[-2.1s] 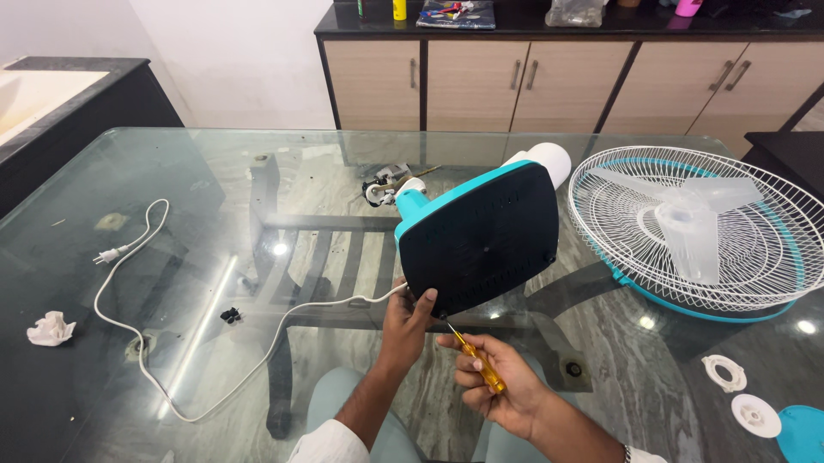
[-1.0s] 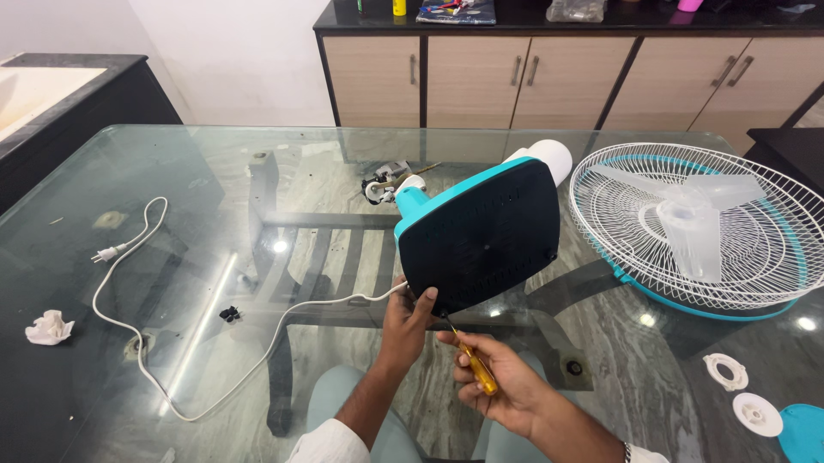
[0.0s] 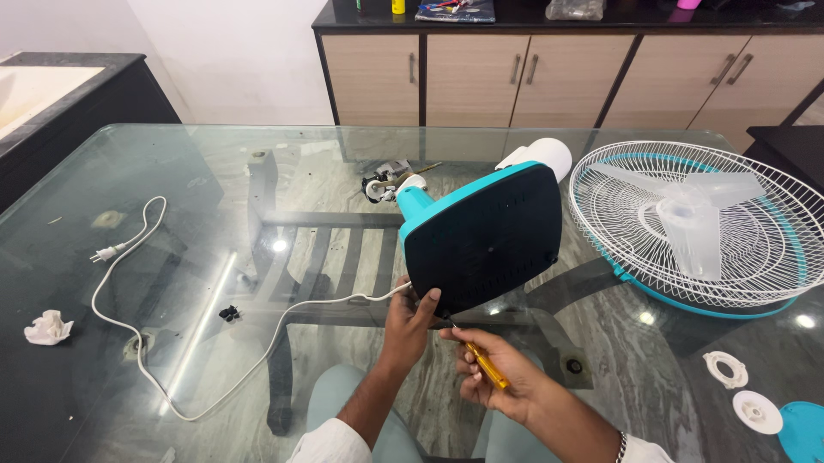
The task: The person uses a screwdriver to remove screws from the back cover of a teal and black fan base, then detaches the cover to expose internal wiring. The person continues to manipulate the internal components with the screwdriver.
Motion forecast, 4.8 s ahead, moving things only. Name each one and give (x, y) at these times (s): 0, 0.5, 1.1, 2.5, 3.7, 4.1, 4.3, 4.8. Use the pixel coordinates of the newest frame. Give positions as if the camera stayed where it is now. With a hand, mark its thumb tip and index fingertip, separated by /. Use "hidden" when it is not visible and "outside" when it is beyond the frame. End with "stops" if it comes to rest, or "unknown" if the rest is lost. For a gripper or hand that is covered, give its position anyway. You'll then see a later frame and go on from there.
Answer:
teal fan base: (463, 224) (463, 224) (465, 224) (468, 228) (466, 229) (467, 230) (461, 229) (456, 245)
black base cover: (485, 240) (486, 240) (486, 240) (490, 246) (489, 246) (490, 247) (482, 249) (473, 274)
black rubber foot with screw: (445, 315) (446, 315) (449, 315) (451, 324) (448, 325) (443, 325) (443, 338) (452, 326)
left hand: (434, 290)/(428, 276) (434, 290)/(428, 274) (435, 291)/(429, 277) (437, 298)/(432, 283) (435, 298)/(429, 281) (435, 299)/(431, 283) (429, 291)/(424, 275) (411, 301)/(405, 282)
right hand: (457, 327)/(439, 336) (463, 325)/(445, 334) (462, 325)/(458, 346) (440, 337)/(462, 326) (444, 338)/(460, 323) (444, 336)/(450, 320) (442, 354)/(447, 333) (454, 339)/(454, 319)

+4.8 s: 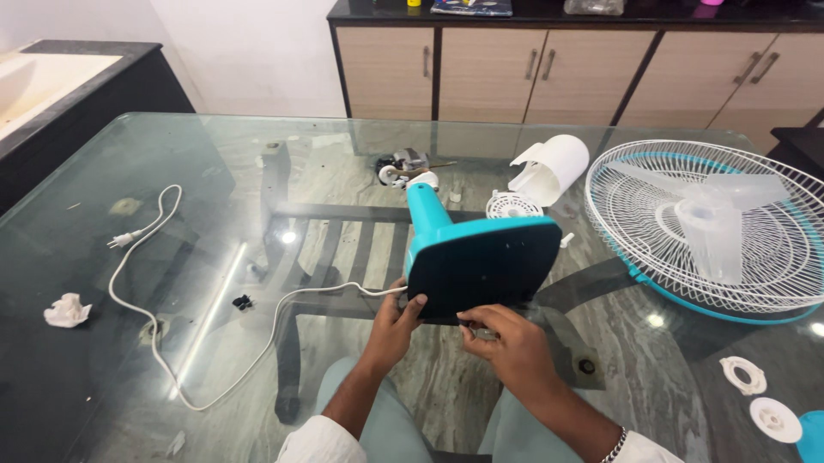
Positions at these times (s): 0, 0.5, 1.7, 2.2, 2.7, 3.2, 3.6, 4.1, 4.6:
teal fan base: (466, 240) (438, 241) (438, 241) (438, 241) (438, 241) (445, 240) (437, 247) (421, 248) (415, 223)
black base cover: (483, 270) (452, 271) (452, 271) (452, 271) (452, 271) (459, 276) (454, 278) (433, 279) (421, 252)
yellow-handled screwdriver: hidden hidden hidden (325, 311) (428, 284) (555, 251) (540, 272) (519, 279) (517, 270)
black rubber foot with screw: (461, 322) (409, 298) (253, 307) (224, 307) hidden hidden hidden hidden hidden
left hand: (419, 296)/(414, 277) (383, 314)/(381, 317) (248, 313)/(254, 306) (224, 309)/(218, 308) (267, 246)/(255, 231) (451, 261)/(437, 229) (464, 278)/(482, 245) (481, 329)/(486, 327) (439, 290)/(444, 287)
right hand: (463, 334)/(463, 314) (411, 309)/(411, 289) (259, 312)/(263, 303) (307, 325)/(305, 309) (369, 288)/(356, 264) (532, 235)/(528, 222) (509, 288)/(519, 256) (496, 289)/(499, 266) (487, 272)/(487, 258)

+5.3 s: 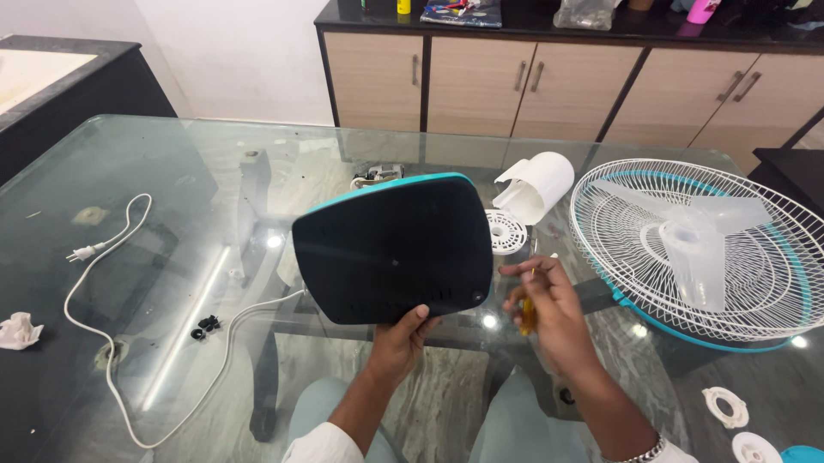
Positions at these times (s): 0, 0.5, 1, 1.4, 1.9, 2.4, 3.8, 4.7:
teal fan base: (390, 228) (407, 236) stops
black base cover: (393, 253) (411, 265) stops
yellow-handled screwdriver: (528, 309) (565, 348) (514, 353) (510, 368) (510, 358) (510, 356) (507, 353) (490, 359)
right hand: (530, 272)/(522, 266) (535, 322)/(517, 316) (495, 339)/(496, 332) (476, 347)/(491, 348) (478, 335)/(488, 337) (479, 333)/(489, 336) (497, 319)/(477, 317) (488, 311)/(477, 326)

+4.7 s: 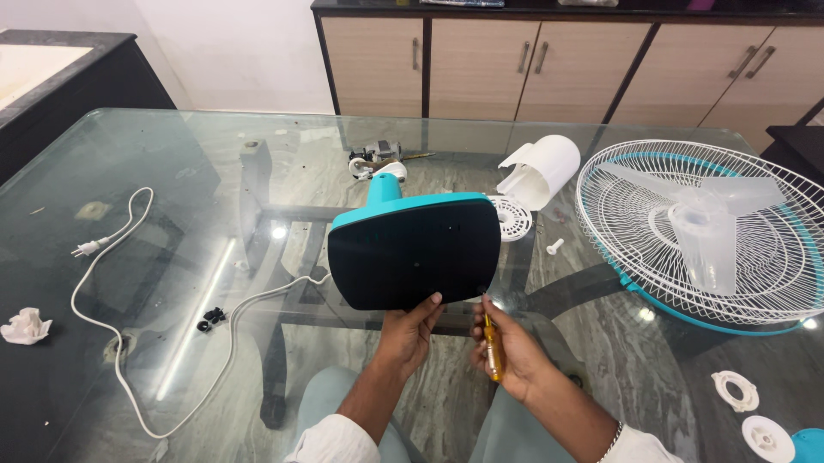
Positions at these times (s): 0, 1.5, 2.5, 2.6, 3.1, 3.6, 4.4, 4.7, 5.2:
teal fan base: (408, 226) (410, 227) (410, 226) (410, 226) (416, 228) (431, 231) (411, 249) (410, 248) (418, 246)
black base cover: (415, 256) (416, 255) (416, 255) (416, 255) (423, 256) (437, 261) (419, 281) (421, 285) (426, 291)
yellow-handled screwdriver: (492, 346) (505, 352) hidden hidden hidden hidden hidden (520, 330) (522, 324)
black rubber foot with screw: (482, 289) (482, 291) (480, 294) (480, 294) (485, 296) (483, 304) (491, 288) (510, 274) hidden
left hand: (437, 296)/(428, 282) (438, 296)/(430, 282) (439, 296)/(432, 284) (439, 295)/(432, 284) (440, 298)/(425, 283) (447, 298)/(438, 286) (439, 315)/(440, 327) (393, 299)/(354, 269) (369, 311)/(339, 280)
right hand: (489, 298)/(478, 313) (493, 295)/(486, 308) (484, 306)/(482, 294) (486, 306)/(483, 296) (481, 306)/(493, 296) (482, 310)/(492, 304) (489, 298)/(491, 282) (514, 278)/(509, 269) (520, 278)/(506, 272)

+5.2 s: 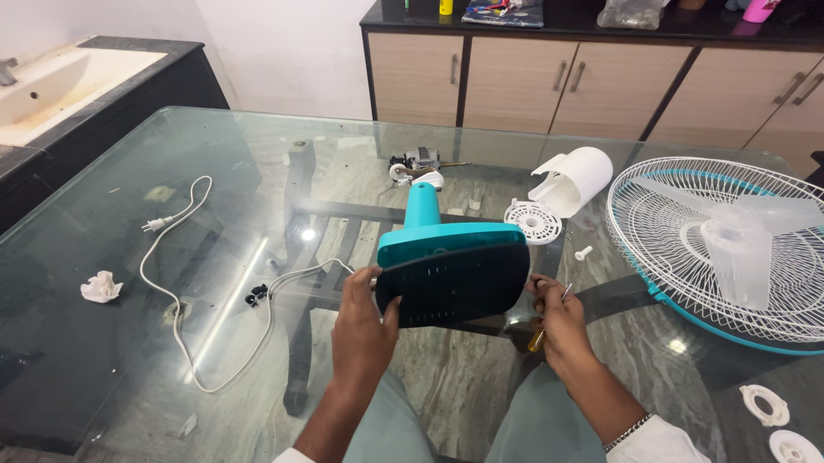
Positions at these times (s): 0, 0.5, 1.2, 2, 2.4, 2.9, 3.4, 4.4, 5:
teal fan base: (448, 244) (451, 261) stops
black base cover: (453, 286) (466, 361) (316, 371) outside outside outside (181, 415) (202, 392) (202, 392)
black rubber foot with screw: hidden hidden (488, 315) (304, 349) (233, 346) (257, 309) hidden hidden hidden
bunch of black rubber feet and screws: (257, 295) (257, 295) (257, 295) (257, 295) (257, 295) (257, 295) (257, 295) hidden (217, 349)
left hand: (398, 300)/(373, 268) (386, 352)/(396, 345) (239, 375)/(237, 374) outside outside outside (114, 404)/(109, 410) (263, 291)/(262, 281) (212, 343)/(212, 334)
right hand: (544, 284)/(530, 278) (548, 286)/(534, 281) (498, 315)/(486, 308) (311, 355)/(304, 345) (250, 359)/(229, 344) (264, 319)/(258, 305) (273, 305)/(273, 295) (332, 349)/(340, 343) (355, 351)/(361, 346)

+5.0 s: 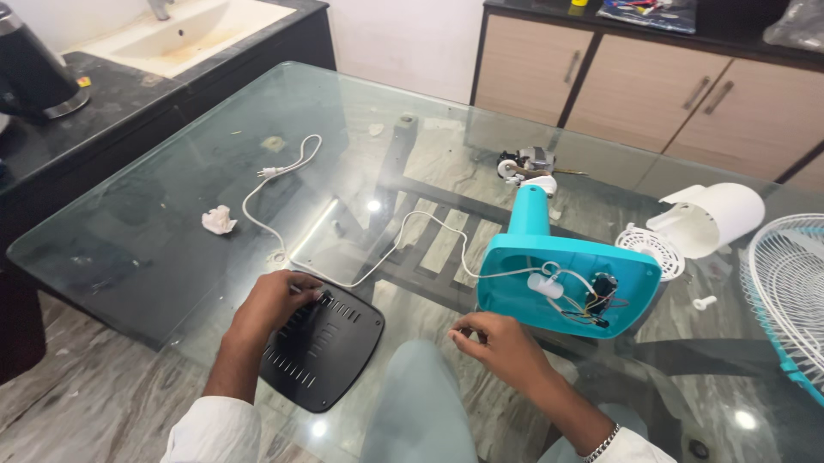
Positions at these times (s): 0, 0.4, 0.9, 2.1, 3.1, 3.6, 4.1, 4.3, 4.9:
teal fan base: (564, 277) (564, 277) (564, 277) (586, 312) (610, 316) (610, 316) (595, 313) (596, 312) (593, 297)
left hand: (319, 291)/(318, 282) (315, 268)/(312, 260) (456, 267)/(446, 245) (545, 291)/(537, 260) outside unknown
right hand: (452, 338)/(455, 334) (463, 339)/(464, 332) (592, 319)/(596, 310) (663, 343)/(653, 322) (727, 345)/(671, 336) (720, 343)/(668, 335) (633, 360)/(645, 330) (636, 359)/(651, 328) (675, 345)/(692, 339)

